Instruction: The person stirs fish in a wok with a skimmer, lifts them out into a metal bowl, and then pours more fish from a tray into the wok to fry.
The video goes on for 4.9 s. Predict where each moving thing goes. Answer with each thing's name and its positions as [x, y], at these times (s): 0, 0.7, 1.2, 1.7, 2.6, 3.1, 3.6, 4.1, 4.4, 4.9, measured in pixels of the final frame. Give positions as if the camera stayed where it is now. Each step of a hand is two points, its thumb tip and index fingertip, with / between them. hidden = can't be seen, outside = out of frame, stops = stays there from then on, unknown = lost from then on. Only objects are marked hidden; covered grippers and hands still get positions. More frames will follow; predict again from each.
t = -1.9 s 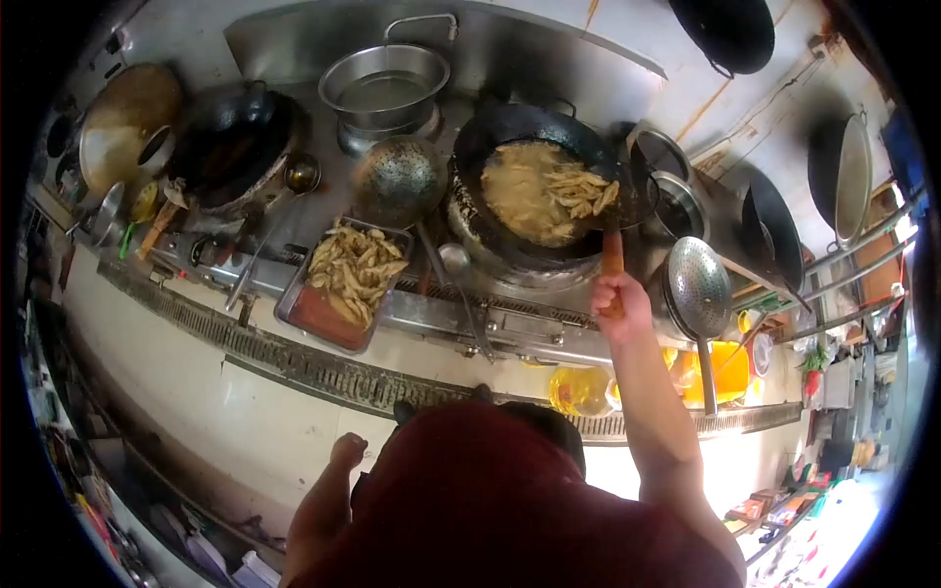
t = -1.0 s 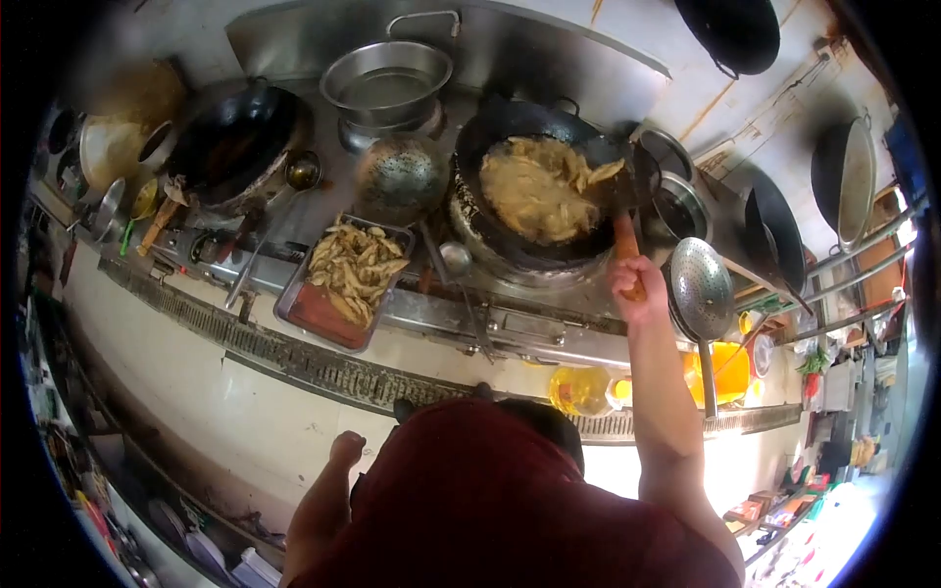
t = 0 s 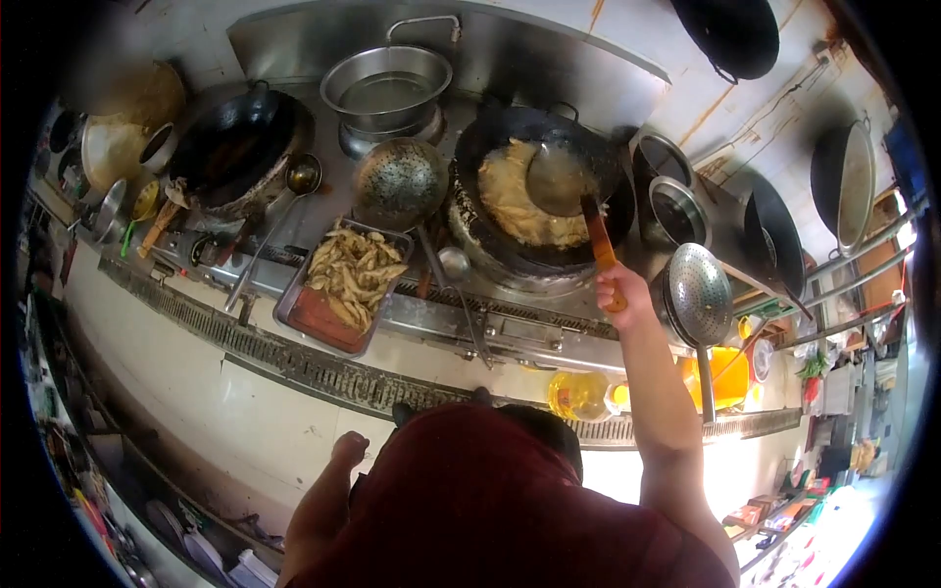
wire mesh skimmer with wooden handle: [579, 201] [563, 214] [572, 225] [574, 223] [623, 129] [621, 127] [637, 126] [621, 102] [638, 108] [579, 233]
left hand: [365, 446]/[362, 446] [368, 450]/[363, 449] [365, 446]/[364, 446] [368, 444]/[367, 444] [367, 441]/[365, 441] [365, 447]/[364, 449] [373, 441]/[368, 441] [385, 456]/[382, 460] [382, 446]/[377, 446] [374, 432]/[368, 431]
right hand: [608, 274]/[610, 264] [597, 302]/[594, 289] [591, 331]/[582, 323] [586, 333]/[580, 321] [634, 281]/[627, 257] [629, 271]/[619, 265] [641, 224]/[642, 211] [637, 174]/[643, 149] [640, 222]/[640, 202] [590, 332]/[584, 323]

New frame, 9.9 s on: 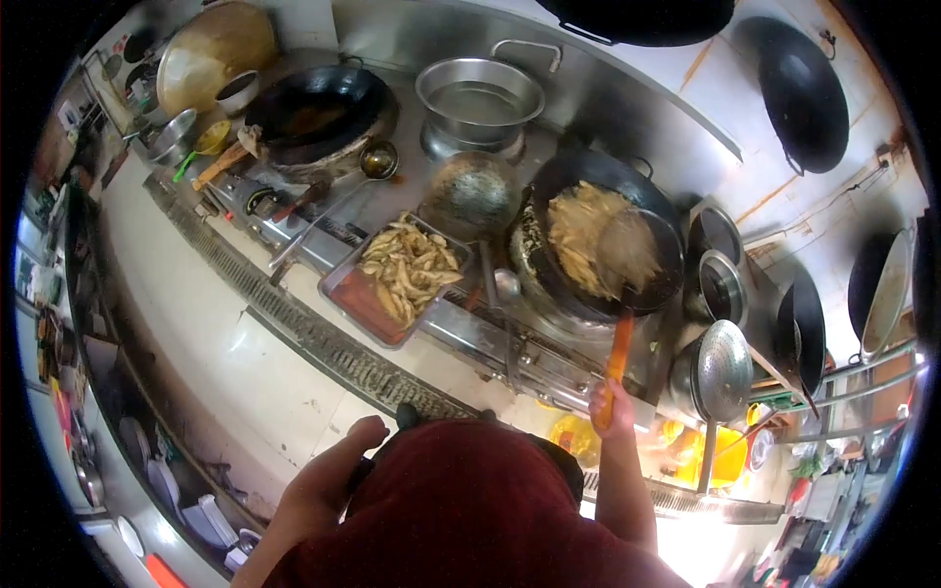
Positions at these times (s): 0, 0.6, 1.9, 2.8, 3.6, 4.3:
wire mesh skimmer with wooden handle: [632, 284] [634, 284] [653, 253] [630, 250] [667, 250] [680, 268]
right hand: [613, 382]/[609, 367] [613, 382]/[608, 370] [632, 360]/[634, 348] [632, 317]/[635, 312] [652, 304]/[652, 303] [659, 335]/[657, 330]

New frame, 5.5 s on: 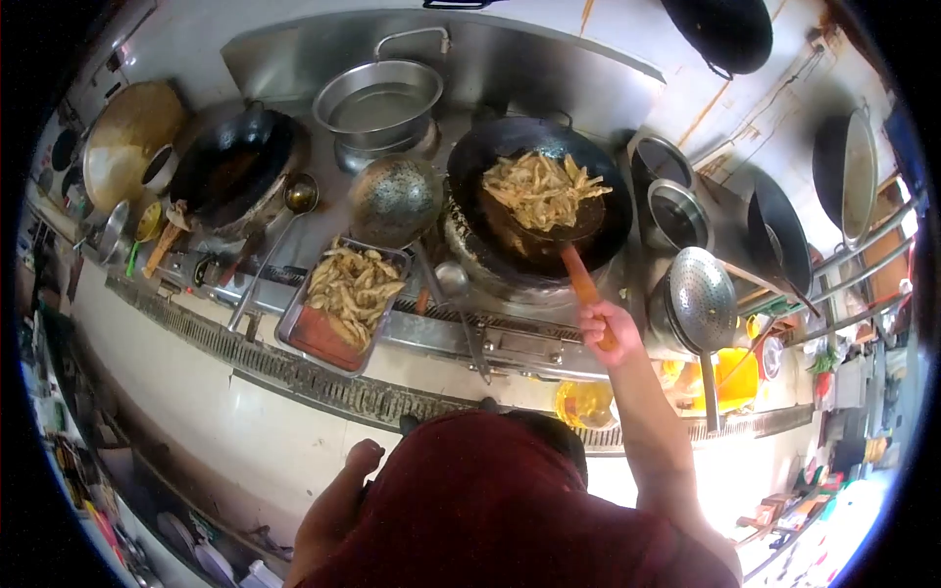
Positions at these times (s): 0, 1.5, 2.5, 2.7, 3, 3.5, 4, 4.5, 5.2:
wire mesh skimmer with wooden handle: [560, 229] [553, 232] [571, 241] [569, 241] [578, 234] [610, 209] [599, 224] [722, 251] [738, 322]
batch of small golden fried fish: [541, 190] [540, 194] [546, 198] [548, 202] [551, 189] [588, 160] [578, 177] [714, 208] [716, 300]
left hand: [378, 457]/[378, 459] [372, 452]/[372, 454] [375, 445]/[373, 446] [377, 447]/[374, 448] [376, 447]/[372, 449] [379, 447]/[373, 450] [376, 450]/[374, 453] [380, 439]/[378, 440] [388, 430]/[387, 434]
right hand: [594, 308]/[580, 294] [583, 316]/[575, 312] [601, 329]/[587, 313] [605, 334]/[587, 317] [618, 332]/[598, 313] [652, 319]/[630, 291] [644, 324]/[621, 301] [735, 387]/[720, 354] [706, 408]/[708, 399]

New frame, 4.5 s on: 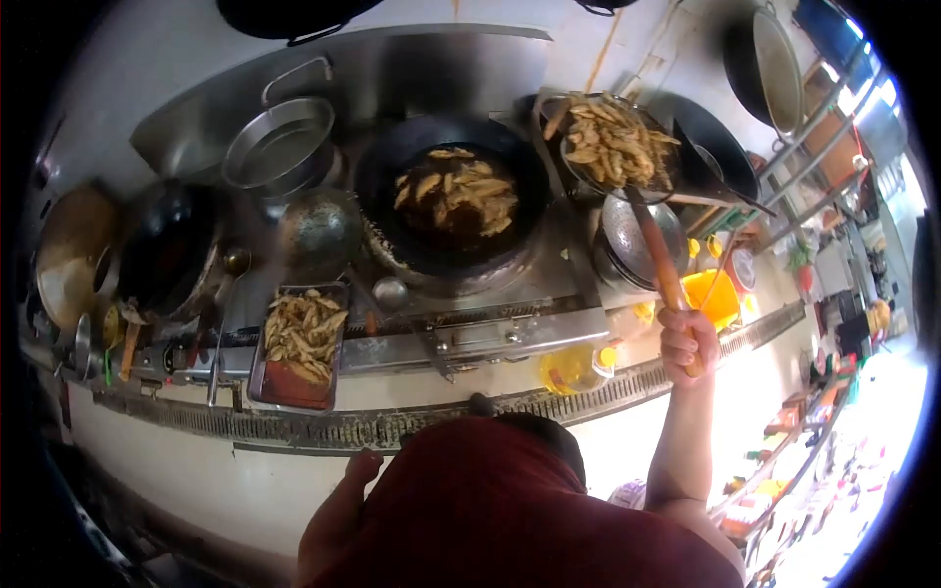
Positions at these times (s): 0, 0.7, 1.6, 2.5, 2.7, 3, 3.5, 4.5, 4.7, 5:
wire mesh skimmer with wooden handle: [629, 182] [681, 247] [713, 218] [456, 222] [454, 204] [471, 198] [475, 214] [689, 216] [699, 238] [705, 238]
batch of small golden fried fish: [616, 143] [654, 233] [641, 239] stops
left hand: [377, 465]/[376, 466] [379, 455]/[380, 459] [378, 452]/[377, 456] [379, 485]/[378, 487] [379, 480]/[376, 482] [385, 486]/[387, 488] [378, 480]/[377, 481] [373, 455]/[374, 457] [376, 448]/[377, 451] [378, 446]/[375, 449]
right hand: [689, 314]/[662, 286] [674, 342]/[675, 333] [694, 310]/[695, 301] [497, 245]/[488, 247] [486, 225]/[471, 226] [497, 228]/[486, 223] [532, 284]/[513, 272] [675, 333]/[676, 313] [690, 343]/[691, 325] [690, 335]/[690, 317]

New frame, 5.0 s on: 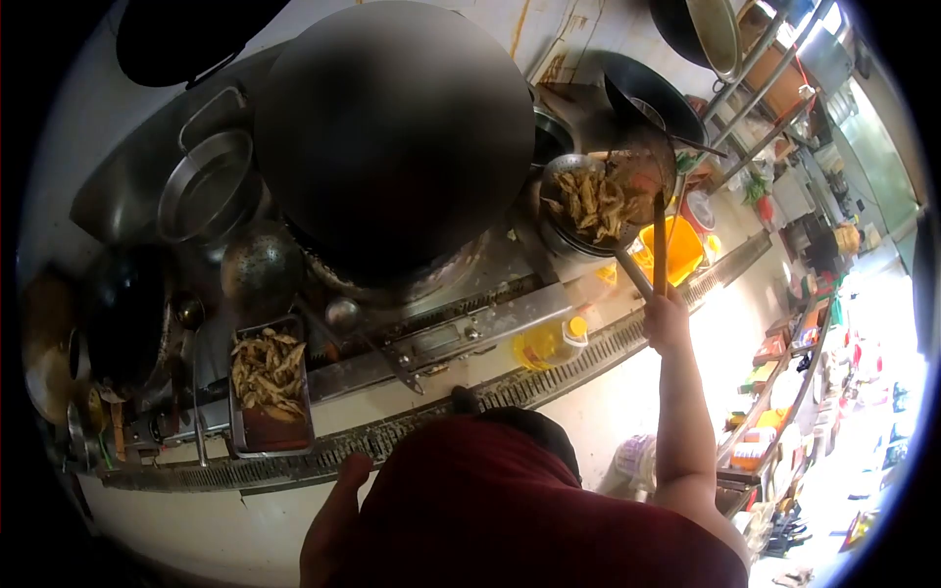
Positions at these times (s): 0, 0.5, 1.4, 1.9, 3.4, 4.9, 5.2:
wire mesh skimmer with wooden handle: [654, 198] [649, 191] [604, 226] [593, 226] [588, 225] [389, 229] [384, 232]
rectangular metal tray of fish: [271, 385] [271, 385] [271, 385] [271, 385] [271, 385] [271, 394] [223, 369]
left hand: [370, 467]/[367, 470] [371, 470]/[370, 473] [370, 477]/[372, 479] [374, 479]/[370, 480] [370, 485]/[372, 485] [289, 448]/[284, 438] [234, 457]/[223, 440]
right hand: [655, 302]/[652, 283] [655, 286]/[664, 268] [591, 320]/[614, 296] [586, 322]/[609, 299] [588, 323]/[609, 294] [465, 310]/[458, 305] [454, 302]/[447, 296]

